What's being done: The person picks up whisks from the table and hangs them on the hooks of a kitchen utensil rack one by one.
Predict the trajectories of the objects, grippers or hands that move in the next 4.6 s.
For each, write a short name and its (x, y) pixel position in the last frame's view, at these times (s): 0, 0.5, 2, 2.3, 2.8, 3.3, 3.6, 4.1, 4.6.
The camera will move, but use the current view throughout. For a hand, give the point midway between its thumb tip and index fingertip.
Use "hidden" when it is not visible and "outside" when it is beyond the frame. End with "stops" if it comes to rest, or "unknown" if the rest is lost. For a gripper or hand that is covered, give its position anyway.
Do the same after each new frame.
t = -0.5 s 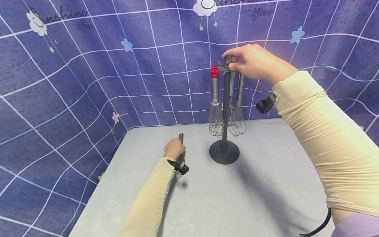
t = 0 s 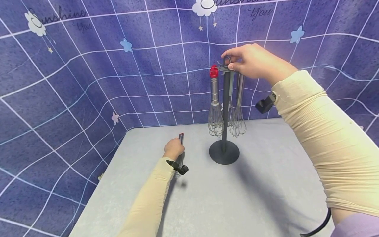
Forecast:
steel whisk with red cap: (180, 153) (179, 149) (180, 135) (181, 133) (182, 126) (183, 122) (184, 118) (188, 113) (193, 107)
left hand: (176, 147) (176, 143) (178, 126) (179, 122) (180, 116) (182, 110) (183, 107) (187, 102) (191, 97)

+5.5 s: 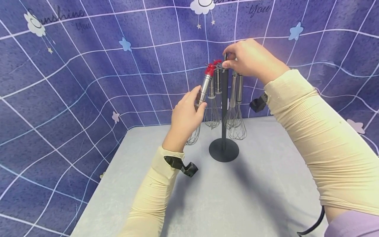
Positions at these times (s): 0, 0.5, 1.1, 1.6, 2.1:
steel whisk with red cap: (200, 104) (204, 105) (209, 105) (213, 104) (214, 104)
left hand: (199, 95) (202, 96) (207, 97) stops

